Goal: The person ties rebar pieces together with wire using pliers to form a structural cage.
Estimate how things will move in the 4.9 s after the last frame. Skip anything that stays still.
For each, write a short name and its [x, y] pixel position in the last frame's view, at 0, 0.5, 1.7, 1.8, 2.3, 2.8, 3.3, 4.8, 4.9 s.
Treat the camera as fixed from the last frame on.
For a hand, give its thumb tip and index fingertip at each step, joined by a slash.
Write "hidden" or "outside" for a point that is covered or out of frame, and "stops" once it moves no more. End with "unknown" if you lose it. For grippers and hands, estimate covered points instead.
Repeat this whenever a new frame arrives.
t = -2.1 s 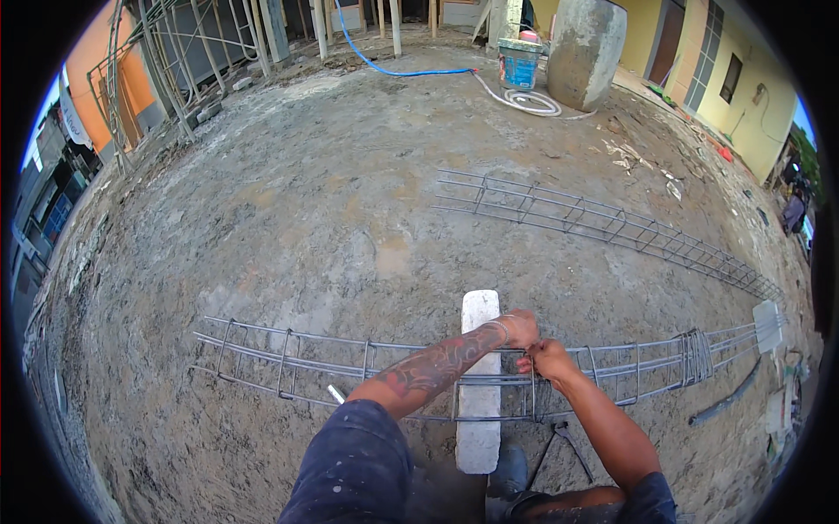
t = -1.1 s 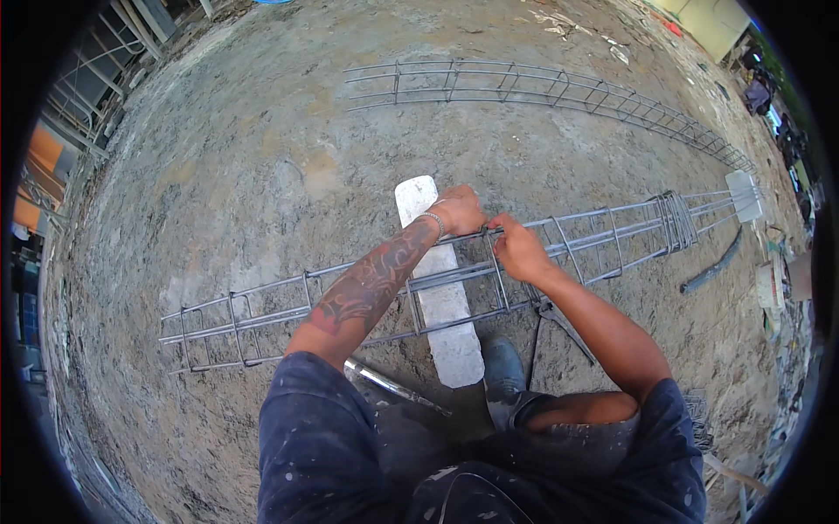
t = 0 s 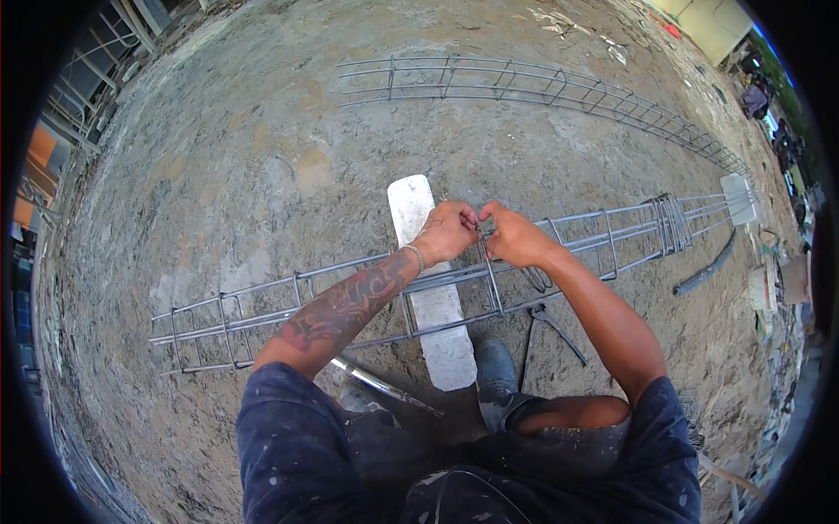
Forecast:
long black tie-wire pliers: [543, 333] [543, 333] [543, 333] [543, 333] [543, 333] [543, 333] [543, 333] [530, 303] [532, 302]
small coil of dark tie wire: [535, 275] [530, 226] [461, 186] [462, 188] [476, 193] [449, 191] [455, 222] stops
left hand: [477, 235]/[472, 225] [481, 235]/[476, 228] [484, 238]/[483, 224] [480, 234]/[480, 224] [479, 221]/[473, 225] [467, 213]/[459, 225] [468, 233]/[464, 236] [422, 218]/[412, 225] [415, 214]/[406, 222]
right hand: [492, 243]/[486, 219] [493, 222]/[478, 202] [438, 157]/[458, 176] [441, 151]/[458, 174] [485, 240]/[487, 231] [483, 237]/[487, 231] [486, 229]/[486, 227] [516, 341]/[524, 335] [515, 339]/[523, 333]

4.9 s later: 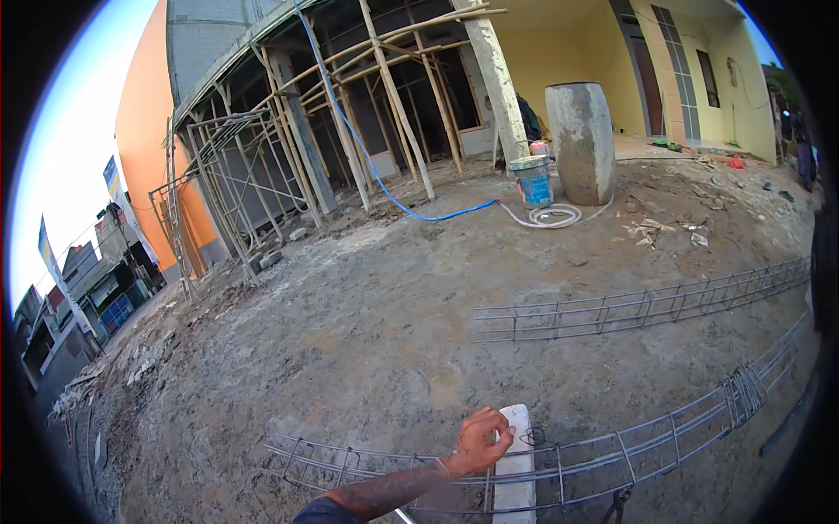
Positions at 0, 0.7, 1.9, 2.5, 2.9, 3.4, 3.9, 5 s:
long black tie-wire pliers: [616, 508] [630, 502] [643, 440] [611, 409] [606, 407] [607, 403] [609, 390] [556, 387]
left hand: [510, 429]/[502, 433] [516, 423]/[508, 426] [547, 314]/[542, 326] [591, 438]/[603, 414] [592, 435]/[595, 413] [592, 432]/[592, 414] [591, 423]/[585, 414] [584, 395]/[576, 401]
right hand: outside outside [665, 454]/[676, 444] [615, 419]/[627, 407] [611, 413]/[618, 400] [609, 409]/[614, 396] [572, 344]/[591, 309] [534, 338]/[548, 357]

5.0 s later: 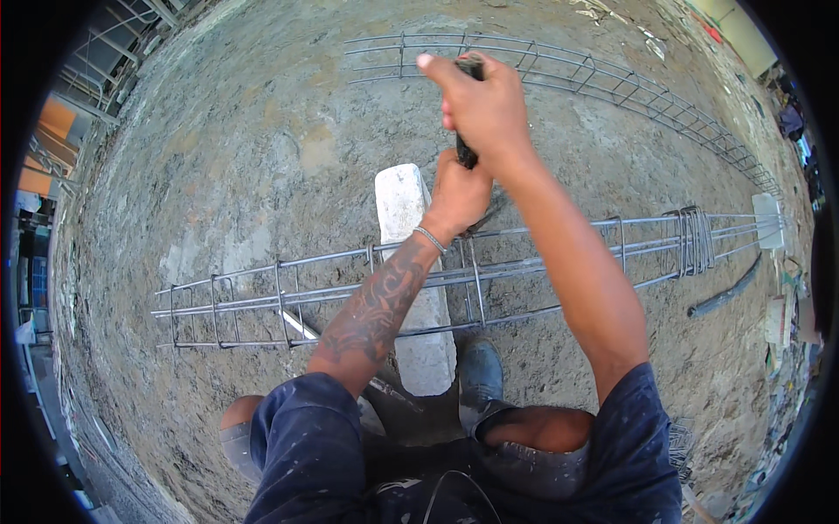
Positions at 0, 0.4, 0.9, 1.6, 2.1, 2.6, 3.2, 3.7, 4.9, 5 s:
long black tie-wire pliers: [467, 147] [500, 173] [562, 207] [492, 155] [489, 145] [514, 151] [501, 144] [477, 160] [495, 154] [488, 153]
left hand: [509, 164]/[497, 171] [531, 195]/[505, 203] [547, 220]/[528, 211] [514, 150]/[500, 162] [504, 150]/[488, 156] [537, 217]/[520, 143] [510, 185]/[495, 200] [497, 174]/[482, 189] [515, 186]/[497, 195] [510, 184]/[495, 197]
right hand: [426, 64]/[453, 98] [510, 75]/[504, 126] [627, 152]/[600, 182] [494, 75]/[509, 91] [483, 71]/[484, 90] [538, 72]/[527, 106] [506, 56]/[512, 89] [462, 55]/[472, 77] [499, 65]/[499, 87] [490, 65]/[501, 94]

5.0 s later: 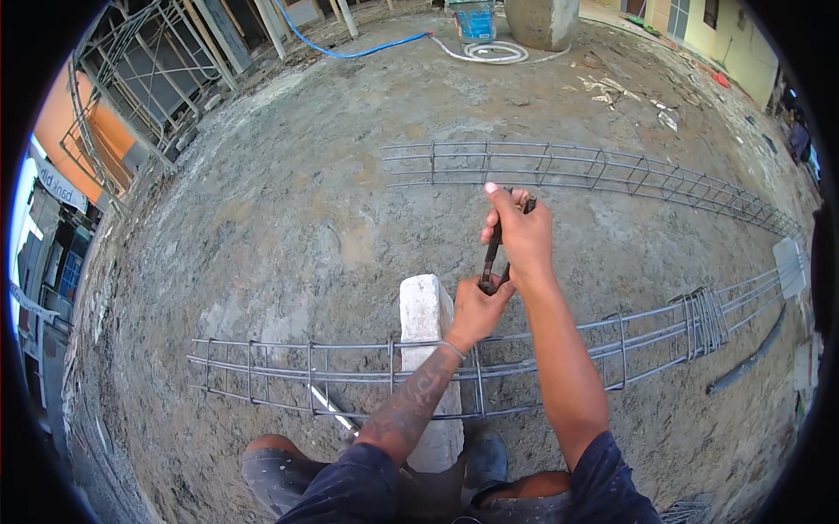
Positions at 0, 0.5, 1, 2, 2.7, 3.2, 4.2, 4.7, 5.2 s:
long black tie-wire pliers: [497, 265] [480, 281] [498, 266] [499, 264] [503, 266] [500, 268] [492, 277] [488, 274] [471, 257]
left hand: [519, 290]/[506, 303] [506, 297]/[487, 311] [527, 289]/[510, 292] [516, 282]/[510, 282] [520, 290]/[515, 279] [519, 289]/[511, 294] [506, 284]/[495, 284] [502, 269]/[495, 274] [496, 267]/[491, 271]
right hand: [495, 187]/[505, 213] [460, 204]/[471, 221] [485, 192]/[493, 214] [503, 175]/[488, 181] [523, 175]/[512, 175] [525, 170]/[503, 202] [501, 208]/[490, 229] [456, 222]/[468, 238] [445, 193]/[444, 214]

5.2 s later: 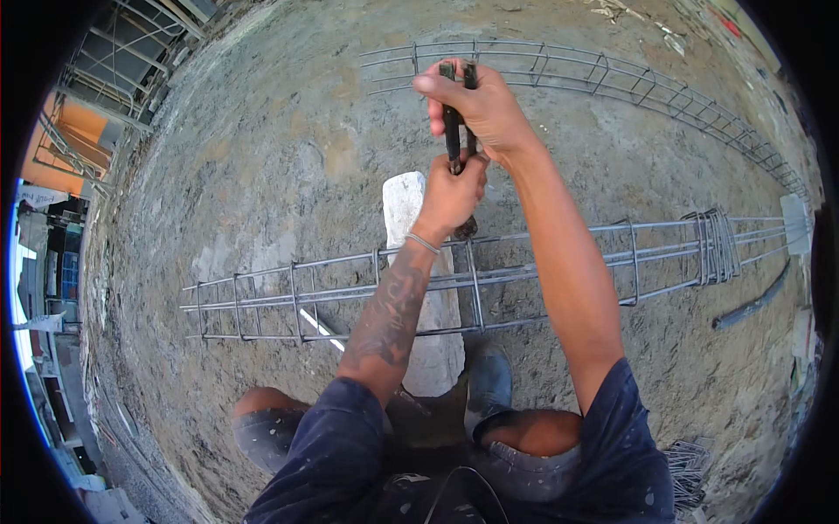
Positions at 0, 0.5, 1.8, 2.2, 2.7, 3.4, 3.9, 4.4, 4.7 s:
long black tie-wire pliers: [459, 147] [481, 159] [521, 158] [572, 215] [572, 274] [514, 289] stops
small coil of dark tie wire: hidden hidden hidden [465, 254] [389, 230] [358, 218] [421, 341] [460, 314] [459, 341]
left hand: [491, 165]/[485, 171] [509, 169]/[509, 184] [488, 210]/[473, 191] [461, 228]/[454, 232] [383, 190]/[380, 202] [376, 228]/[364, 227] [431, 303]/[431, 301] [424, 276]/[425, 282] [401, 224]/[408, 231]
right hand: [422, 76]/[425, 103] [490, 59]/[446, 88] [589, 91]/[578, 93] [615, 152]/[612, 151] [583, 195]/[583, 200] [402, 135]/[420, 143] [419, 259]/[423, 254] [451, 287]/[451, 295] [443, 286]/[440, 295]

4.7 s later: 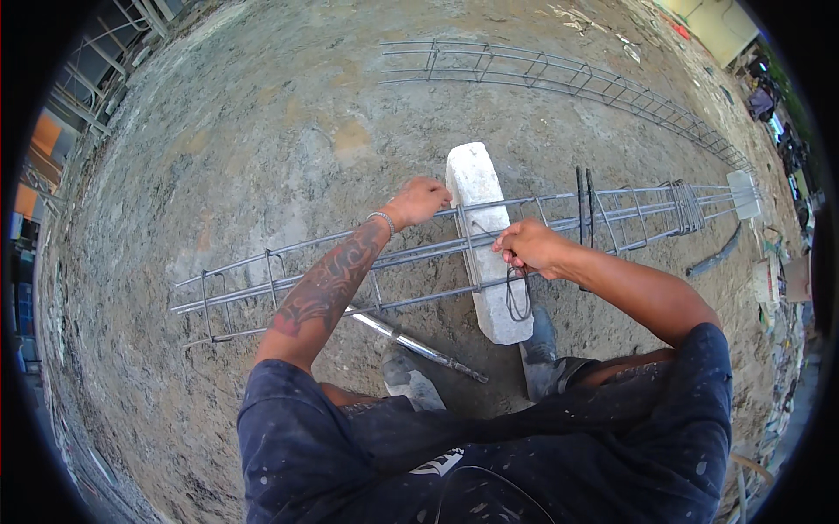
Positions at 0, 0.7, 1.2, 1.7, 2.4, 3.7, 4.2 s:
small coil of dark tie wire: [518, 292] [505, 282] [512, 263] [506, 273] [474, 261] [532, 295] [548, 275]
left hand: [449, 191]/[449, 200] [462, 197]/[452, 209] [465, 193]/[460, 191] [463, 195]/[460, 191] [459, 189]/[459, 186] [466, 178]/[462, 176] [465, 176]/[463, 174]
right hand: [500, 242]/[498, 251] [488, 223]/[488, 230] [485, 228]/[477, 229] [503, 209]/[496, 240] [474, 235]/[484, 237] [552, 345]/[565, 315] [501, 234]/[507, 227]

